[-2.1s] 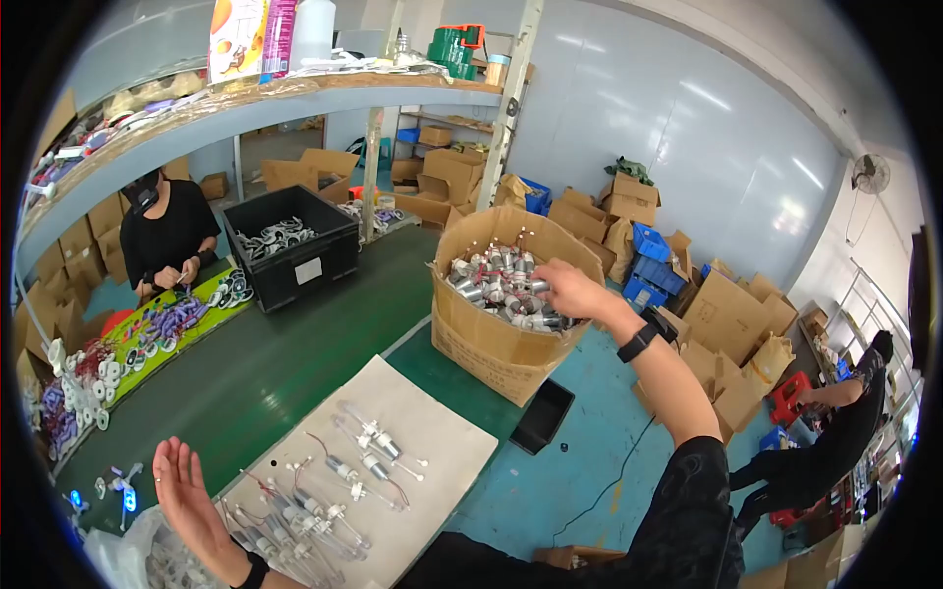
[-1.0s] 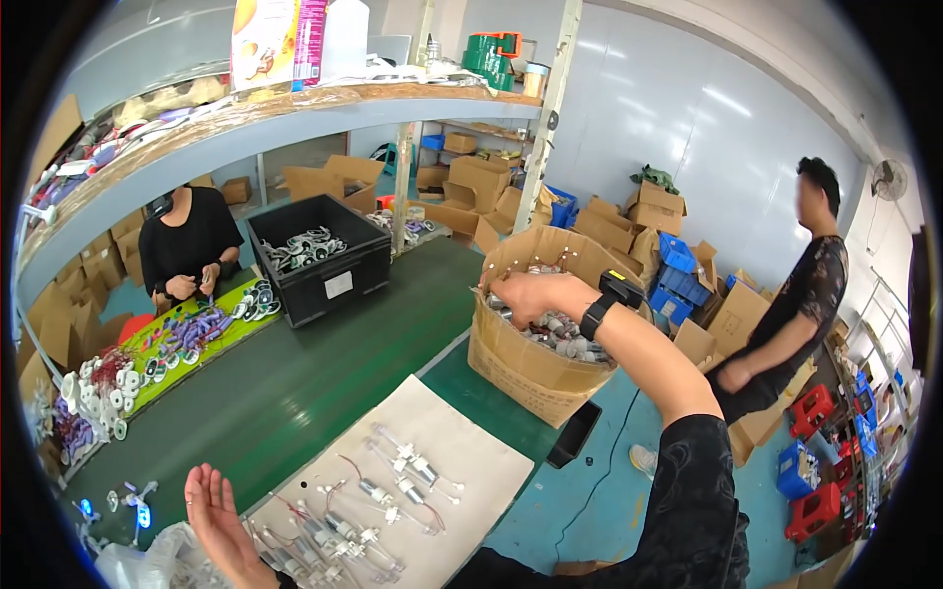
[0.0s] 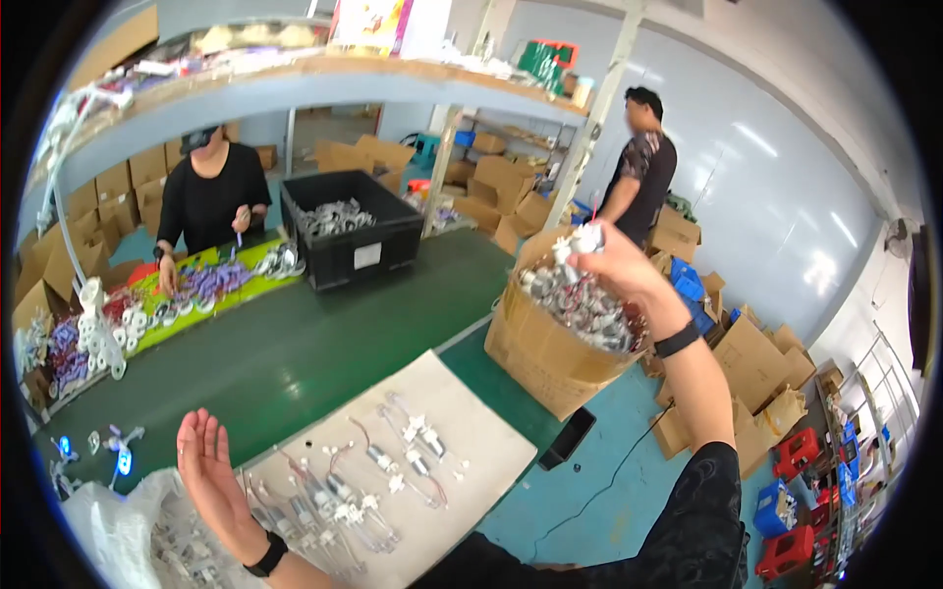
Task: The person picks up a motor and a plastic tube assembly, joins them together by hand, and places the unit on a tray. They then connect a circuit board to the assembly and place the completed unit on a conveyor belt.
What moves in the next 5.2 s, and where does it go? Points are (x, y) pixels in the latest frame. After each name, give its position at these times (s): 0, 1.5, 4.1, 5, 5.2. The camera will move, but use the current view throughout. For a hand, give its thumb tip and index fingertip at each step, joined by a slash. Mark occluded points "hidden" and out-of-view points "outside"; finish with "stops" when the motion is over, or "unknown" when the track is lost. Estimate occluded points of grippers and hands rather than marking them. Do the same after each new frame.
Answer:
handful of small wired motors: (581, 244) (466, 369) (467, 380) stops
silver and white pump motor: hidden (468, 584) (502, 297) (338, 362) (330, 366)
left hand: (184, 437)/(191, 414) outside/(464, 575) (179, 564)/(160, 542) (283, 401)/(289, 390) (285, 398)/(290, 387)
right hand: (572, 263)/(571, 237) (458, 378)/(478, 356) (515, 289)/(494, 278) (346, 357)/(332, 349) (337, 362)/(323, 357)

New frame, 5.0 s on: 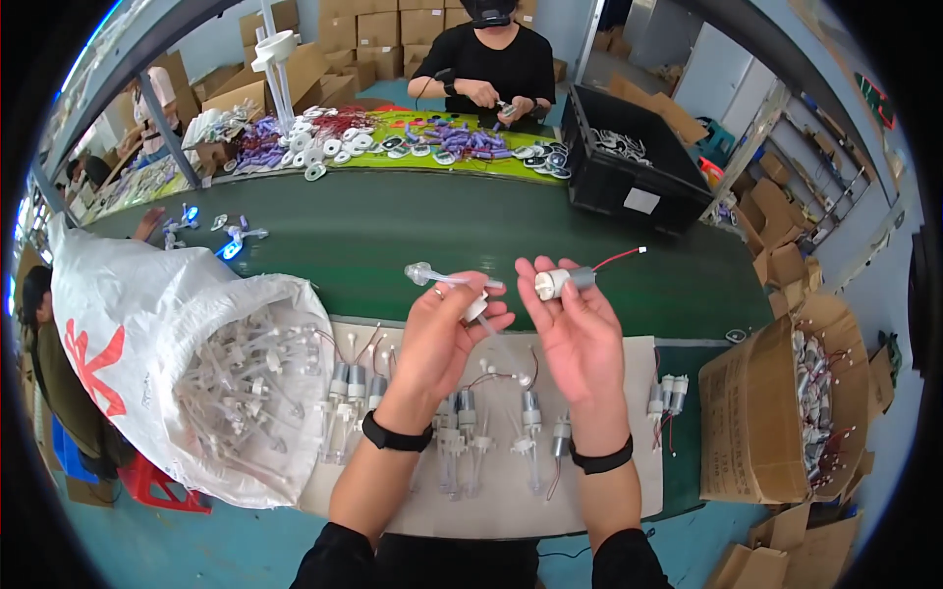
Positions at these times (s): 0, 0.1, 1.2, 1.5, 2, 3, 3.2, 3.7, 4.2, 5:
silver and white pump motor: (564, 280) (550, 276) (542, 280) (542, 281) (536, 284) (562, 400) (655, 429) (588, 414) (602, 422) (573, 434)
clear tube assembly with white connector: (469, 299) (464, 294) (466, 290) (466, 293) (464, 291) (521, 369) (635, 408) (578, 397) (598, 397) (569, 408)
pump motor with clear tubes attached: (594, 414) (594, 414) (594, 414) (594, 414) (594, 414) (594, 414) (594, 414) (567, 418) (520, 433) (520, 433)
pump motor with clear tubes attached: (561, 430) (561, 430) (561, 430) (561, 430) (561, 430) (561, 430) (561, 430) (547, 429) (503, 444) (503, 444)
pump motor with clear tubes attached: (530, 417) (530, 417) (530, 417) (530, 417) (530, 417) (530, 417) (530, 417) (526, 410) (493, 417) hidden
left hand: (471, 281)/(486, 275) (476, 280)/(489, 273) (488, 277)/(505, 273) (494, 279)/(510, 276) (503, 282)/(515, 279) (557, 380)/(541, 337) (534, 342)/(523, 296) (474, 305)/(476, 282) (476, 305)/(479, 283) (468, 307)/(467, 282)
right hand: (578, 280)/(567, 261) (564, 279)/(550, 264) (551, 279)/(550, 271) (555, 280)/(549, 272) (542, 288)/(553, 279) (552, 420)/(553, 370) (635, 431)/(647, 391) (585, 424)/(602, 391) (593, 431)/(613, 396) (697, 366)/(700, 356)

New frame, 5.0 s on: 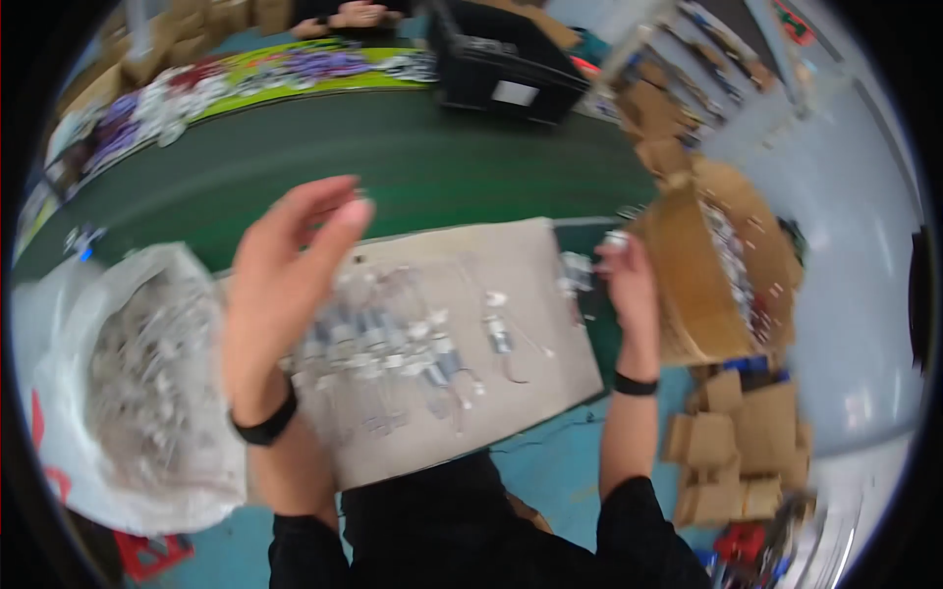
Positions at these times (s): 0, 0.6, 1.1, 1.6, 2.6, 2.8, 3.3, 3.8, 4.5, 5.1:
silver and white pump motor: (498, 333) (498, 333) (498, 333) (498, 333) (498, 333) (498, 333) (498, 333) (498, 333) (498, 333) (479, 348)
clear tube assembly with white connector: (492, 299) (492, 299) (492, 299) (492, 299) (492, 299) (492, 299) (492, 299) (492, 299) (492, 299) (476, 313)
silver and white pump motor: (614, 243) (646, 166) (668, 170) (545, 156) (468, 163) (464, 168) (458, 172) (471, 213) (607, 287) (508, 321)
clear tube assembly with white connector: hidden hidden (171, 334) (276, 214) (380, 180) (373, 190) (375, 195) (399, 200) (588, 263) (495, 300)
left hand: (387, 207)/(379, 184) (174, 402)/(156, 380) (187, 350)/(180, 326) (265, 201)/(280, 189) (398, 174)/(412, 172) (408, 176)/(421, 174) (417, 181)/(428, 177) (398, 180)/(411, 176) (475, 225)/(456, 211) (454, 227)/(444, 208)
right hand: (625, 254)/(625, 245) (669, 179)/(640, 135) (672, 174)/(650, 142) (548, 159)/(518, 135) (462, 182)/(463, 158) (458, 187)/(463, 162) (459, 198)/(467, 162) (442, 243)/(451, 173) (575, 298)/(572, 278) (497, 331)/(513, 296)

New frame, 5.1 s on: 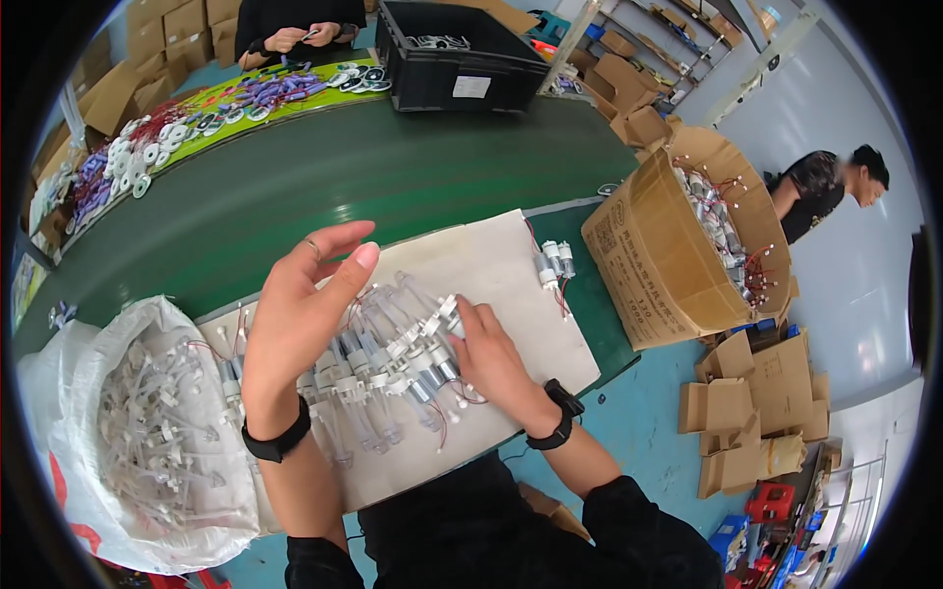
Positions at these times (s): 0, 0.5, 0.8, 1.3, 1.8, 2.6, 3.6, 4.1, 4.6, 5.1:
silver and white pump motor: (464, 327) (495, 322) stops
clear tube assembly with white connector: (446, 308) (468, 302) stops
silver and white pump motor: (544, 269) (543, 267) (542, 260) (572, 178) (604, 146) (555, 132) (358, 189) (357, 191) (353, 195) (346, 199)
clear tube assembly with white connector: hidden hidden hidden hidden (140, 451) (142, 361) (262, 236) (257, 245) stops
left hand: (370, 251)/(365, 231) (365, 253)/(359, 233) (363, 247)/(358, 228) (375, 369)/(359, 335) (152, 469)/(135, 455) (148, 384)/(144, 366) (293, 224)/(295, 216) (289, 229)/(285, 220) (310, 216)/(315, 213) (300, 215)/(308, 212)
right hand: (460, 337)/(469, 298) (536, 280)/(554, 256) (540, 276)/(550, 254) (590, 186)/(571, 144) (636, 150)/(625, 118) (568, 135)/(553, 101) (371, 194)/(366, 173) (371, 192)/(371, 173) (362, 200)/(365, 180) (357, 205)/(365, 187)

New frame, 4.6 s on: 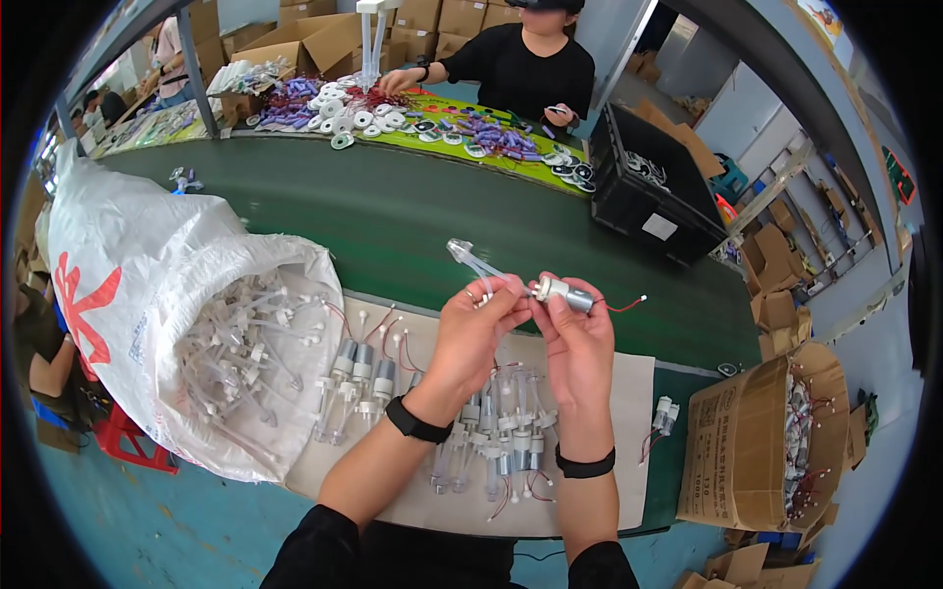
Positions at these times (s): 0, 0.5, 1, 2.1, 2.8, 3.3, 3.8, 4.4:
silver and white pump motor: (566, 294) (562, 296) (568, 302) (537, 339) (642, 419) (612, 415) (592, 396) (592, 396)
clear tube assembly with white connector: (485, 287) (484, 286) (488, 294) (505, 297) (634, 406) (609, 394) (592, 367) (592, 367)
left hand: (512, 283)/(515, 282) (508, 279)/(512, 278) (524, 288)/(534, 283) (531, 300)/(544, 280) (542, 318)/(535, 299) (532, 320)/(537, 309) (524, 316)/(528, 305) (525, 313)/(525, 300)
right hand: (561, 297)/(567, 280) (556, 299)/(566, 286) (558, 307)/(573, 289) (609, 338)/(613, 295) (629, 419)/(634, 414) (605, 409)/(620, 398) (631, 423)/(647, 394) (657, 409)/(674, 398)

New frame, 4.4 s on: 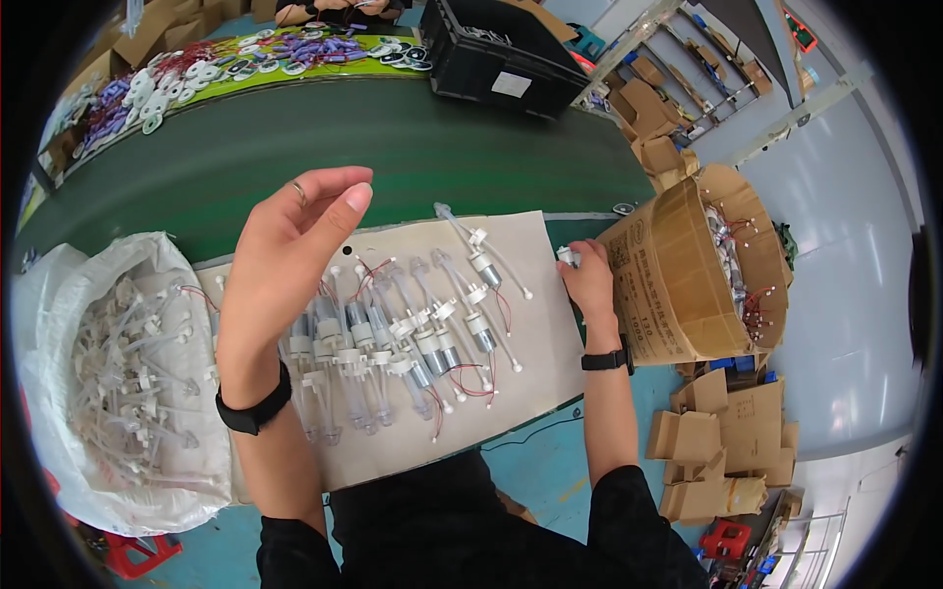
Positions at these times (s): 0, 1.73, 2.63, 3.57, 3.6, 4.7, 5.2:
silver and white pump motor: (570, 258) (604, 140) (567, 103) (409, 151) (410, 151) (400, 159) (490, 156)
clear tube assembly with white connector: hidden hidden (132, 277) (337, 165) (337, 166) (340, 169) (436, 176)
left hand: (364, 192)/(364, 182) (137, 415)/(117, 386) (104, 277)/(137, 253) (367, 174)/(351, 144) (367, 174)/(351, 144) (371, 179)/(358, 146) (435, 233)/(407, 185)
right hand: (562, 265)/(577, 248) (590, 153)/(604, 101) (553, 125)/(529, 98) (438, 140)/(407, 139) (438, 141)/(407, 140) (413, 158)/(404, 145) (522, 124)/(510, 109)

